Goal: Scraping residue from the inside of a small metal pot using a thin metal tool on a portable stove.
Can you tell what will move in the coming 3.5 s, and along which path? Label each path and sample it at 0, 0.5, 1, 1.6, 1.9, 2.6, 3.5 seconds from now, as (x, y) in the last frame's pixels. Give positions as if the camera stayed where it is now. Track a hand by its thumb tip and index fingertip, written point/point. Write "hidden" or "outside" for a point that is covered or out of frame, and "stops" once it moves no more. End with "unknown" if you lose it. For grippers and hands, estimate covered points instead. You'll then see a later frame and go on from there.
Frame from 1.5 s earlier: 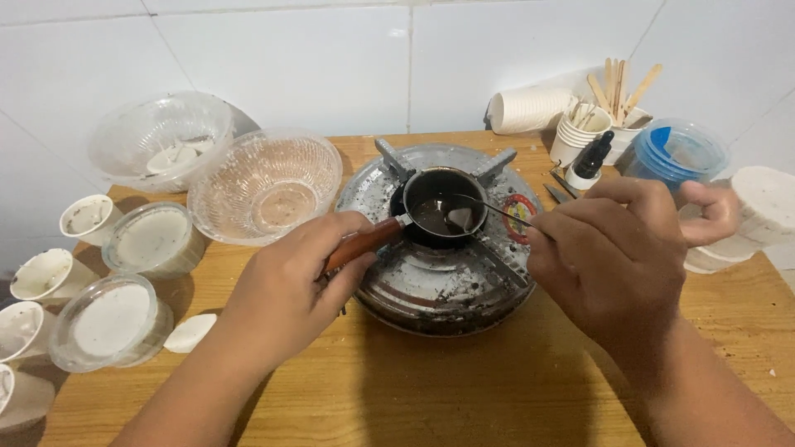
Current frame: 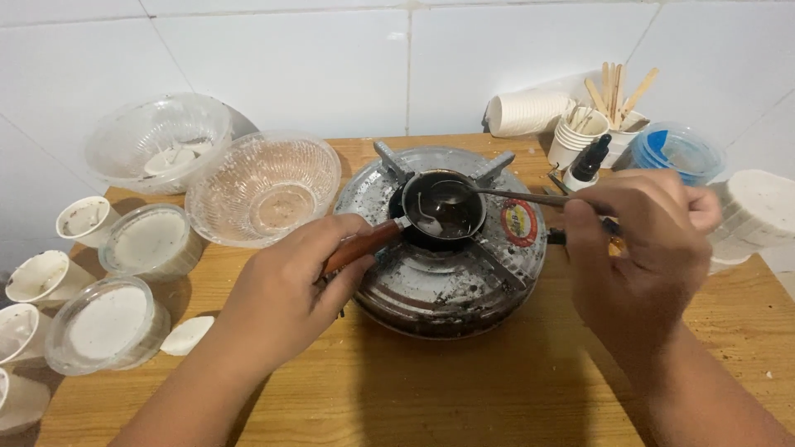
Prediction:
thin metal spoon: (512, 195) (499, 209) (499, 208) (509, 202) (509, 204) (505, 203) (492, 219)
small white lump of wax: (430, 227) (429, 225) (436, 215) (451, 215) (451, 214) (454, 227) (424, 221)
right hand: (577, 201)/(569, 218) (546, 207)/(548, 236) (558, 212)/(557, 239) (556, 201)/(558, 232) (564, 208)/(564, 237) (546, 206)/(548, 233) (536, 216)/(516, 226)

